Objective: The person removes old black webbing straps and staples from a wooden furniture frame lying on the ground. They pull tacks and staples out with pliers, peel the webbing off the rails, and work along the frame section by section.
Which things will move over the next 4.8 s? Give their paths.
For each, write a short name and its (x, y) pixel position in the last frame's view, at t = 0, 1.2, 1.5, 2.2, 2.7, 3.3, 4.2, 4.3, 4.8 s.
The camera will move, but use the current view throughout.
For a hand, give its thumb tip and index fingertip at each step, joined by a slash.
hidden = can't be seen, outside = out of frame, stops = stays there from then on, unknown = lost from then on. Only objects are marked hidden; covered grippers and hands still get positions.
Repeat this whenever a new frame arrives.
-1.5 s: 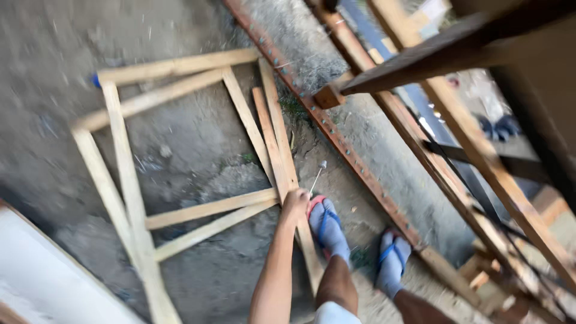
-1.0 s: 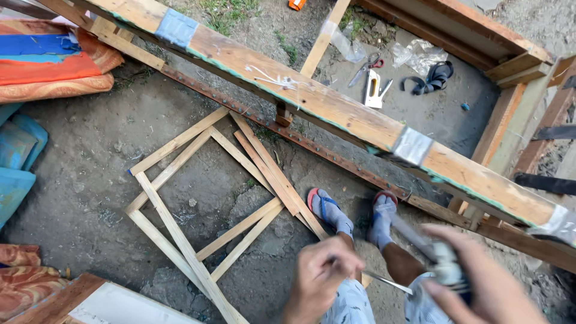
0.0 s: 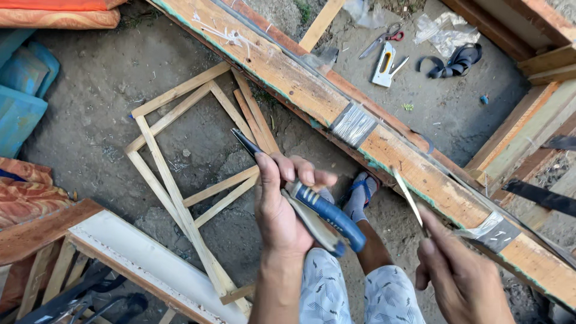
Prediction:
blue-handled long-nose pliers: (295, 191) (349, 171) (350, 172) (342, 171) (342, 170) (341, 171) (355, 173) (356, 172) (353, 167)
gray-handled screwdriver: (412, 205) (394, 177) (392, 176) (381, 179) (378, 179) (382, 184) (389, 166) (388, 165) (384, 173)
left hand: (273, 163)/(300, 181) (381, 154)/(368, 165) (380, 155)/(369, 168) (374, 156)/(364, 166) (376, 154)/(368, 164) (372, 155)/(364, 155) (384, 155)/(371, 140) (384, 155)/(373, 141) (384, 153)/(366, 146)
right hand: (418, 248)/(414, 213) (411, 219)/(406, 188) (407, 226)/(401, 190) (388, 220)/(389, 191) (387, 225)/(386, 190) (383, 211)/(386, 187) (401, 219)/(396, 180) (406, 223)/(398, 182) (393, 201)/(388, 171)

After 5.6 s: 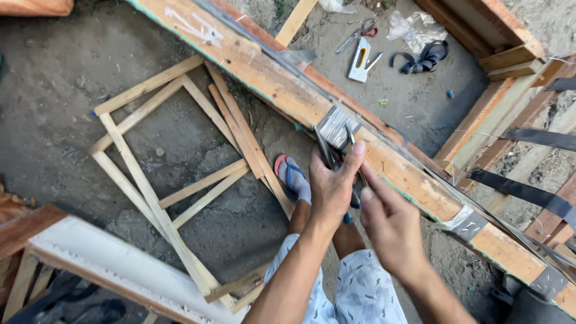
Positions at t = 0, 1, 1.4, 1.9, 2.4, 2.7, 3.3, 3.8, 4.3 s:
blue-handled long-nose pliers: (332, 164) (323, 174) (328, 169) (324, 159) (310, 154) (313, 156) (310, 164) (310, 161) (310, 157)
gray-handled screwdriver: (360, 171) (367, 171) (361, 177) (356, 155) (344, 173) (342, 185) (338, 173) (333, 187) (344, 182)
left hand: (361, 145)/(350, 137) (348, 158)/(344, 158) (353, 149)/(358, 163) (351, 144)/(354, 162) (339, 142)/(338, 160) (341, 142)/(343, 162) (339, 153)/(339, 171) (341, 152)/(336, 165) (340, 144)/(339, 161)
right hand: (366, 190)/(361, 159) (374, 197)/(372, 170) (366, 201)/(364, 166) (367, 202)/(366, 170) (342, 197)/(349, 167) (339, 217)/(350, 172) (327, 225)/(341, 184) (330, 200)/(326, 193) (339, 208)/(333, 198)

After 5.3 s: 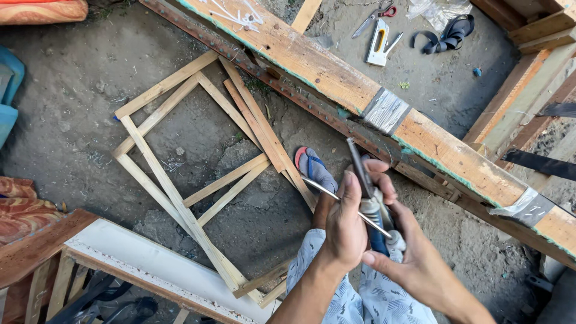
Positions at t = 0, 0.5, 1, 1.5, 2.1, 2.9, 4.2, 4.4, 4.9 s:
blue-handled long-nose pliers: (372, 203) (427, 181) (406, 186) (398, 178) (382, 179) (380, 186) (391, 177) (419, 204) (471, 182)
gray-handled screwdriver: (351, 209) (333, 209) (319, 200) (321, 199) (324, 194) (324, 194) (351, 201) (373, 172) (405, 172)
left hand: (347, 177)/(382, 170) (321, 175)/(352, 150) (312, 169)/(343, 157) (320, 170)/(349, 164) (328, 169)/(355, 165) (328, 168)/(355, 163) (345, 166)/(359, 158) (370, 168)/(388, 154) (405, 153)/(406, 139)
right hand: (365, 253)/(383, 195) (416, 228)/(404, 199) (431, 236)/(382, 206) (401, 210)/(376, 214) (383, 215)/(371, 211) (377, 222)/(365, 206) (380, 208)/(377, 194) (405, 236)/(404, 207) (438, 223)/(433, 194)

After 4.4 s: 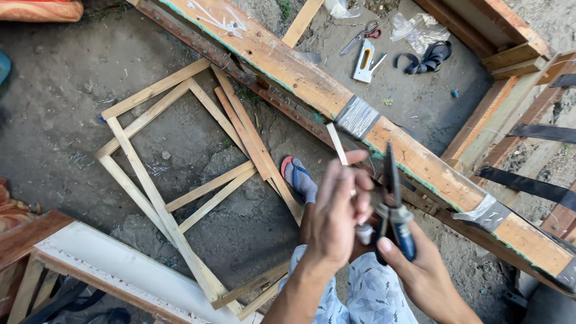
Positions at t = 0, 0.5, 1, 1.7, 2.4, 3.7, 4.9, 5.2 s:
blue-handled long-nose pliers: (393, 211) (440, 190) (417, 201) (434, 232) (395, 214) (415, 141) (341, 205) (342, 205)
gray-handled screwdriver: (347, 176) (379, 178) (365, 181) (368, 183) (354, 184) (339, 156) (366, 167) (366, 174)
left hand: (344, 171)/(362, 160) (378, 159)/(380, 146) (360, 144)/(381, 146) (356, 139)/(378, 141) (351, 153)/(370, 172) (334, 172)/(353, 186) (361, 194)/(374, 202) (362, 195)/(372, 170)
right hand: (379, 242)/(380, 214) (409, 228)/(406, 201) (382, 241)/(388, 210) (379, 248)/(413, 220) (351, 244)/(373, 214) (403, 176)/(404, 159) (396, 208)/(368, 196) (391, 213)/(364, 221)

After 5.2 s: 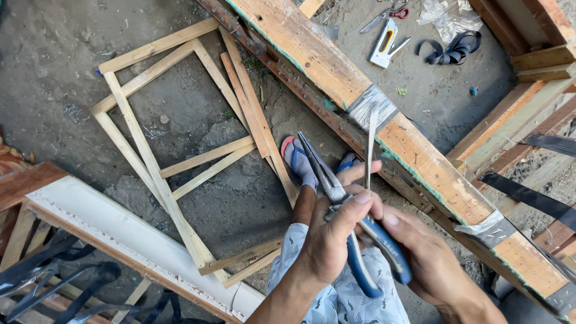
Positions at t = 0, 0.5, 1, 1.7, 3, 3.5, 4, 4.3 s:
blue-handled long-nose pliers: (340, 201) (322, 155) (336, 139) (340, 143) (333, 138) (328, 143) (318, 158) (324, 178)
gray-handled screwdriver: (369, 169) (404, 170) (408, 158) (401, 155) (368, 155) (362, 163) (318, 161) (297, 177)
left hand: (363, 194)/(377, 168) (353, 141)/(346, 148) (378, 128)/(350, 124) (380, 123)/(348, 126) (369, 128)/(345, 126) (362, 140)/(340, 134) (327, 166)/(329, 151) (307, 167)/(333, 171)
right hand: (389, 214)/(360, 217) (413, 190)/(417, 175) (419, 195)/(421, 166) (426, 205)/(415, 166) (356, 211)/(372, 164) (365, 187)/(360, 173) (346, 194)/(346, 189) (344, 223)/(348, 194)

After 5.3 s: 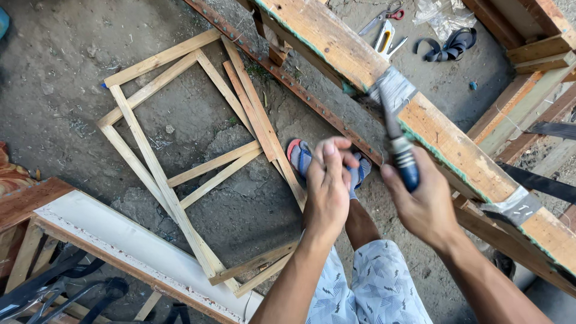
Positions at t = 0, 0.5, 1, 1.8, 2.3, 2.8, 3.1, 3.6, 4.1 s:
blue-handled long-nose pliers: (400, 147) (421, 185) (425, 192) (472, 181) (473, 196) (468, 199) (469, 200) (425, 253) (397, 316)
gray-handled screwdriver: (339, 157) (351, 150) (368, 185) (311, 121) (347, 124) (348, 156) (351, 165) (365, 178) (369, 183)
left hand: (326, 146)/(349, 146) (353, 135)/(366, 131) (366, 169)/(375, 159) (330, 144)/(319, 101) (385, 130)/(363, 112) (374, 162)/(366, 136) (363, 161)/(360, 155) (374, 179)/(367, 178) (378, 179)/(375, 180)
right hand: (385, 170)/(383, 160) (415, 220)/(405, 199) (402, 238)/(405, 208) (453, 227)/(445, 195) (442, 234)/(439, 213) (444, 236)/(464, 196) (448, 240)/(479, 187) (434, 278)/(456, 241) (417, 284)/(407, 279)

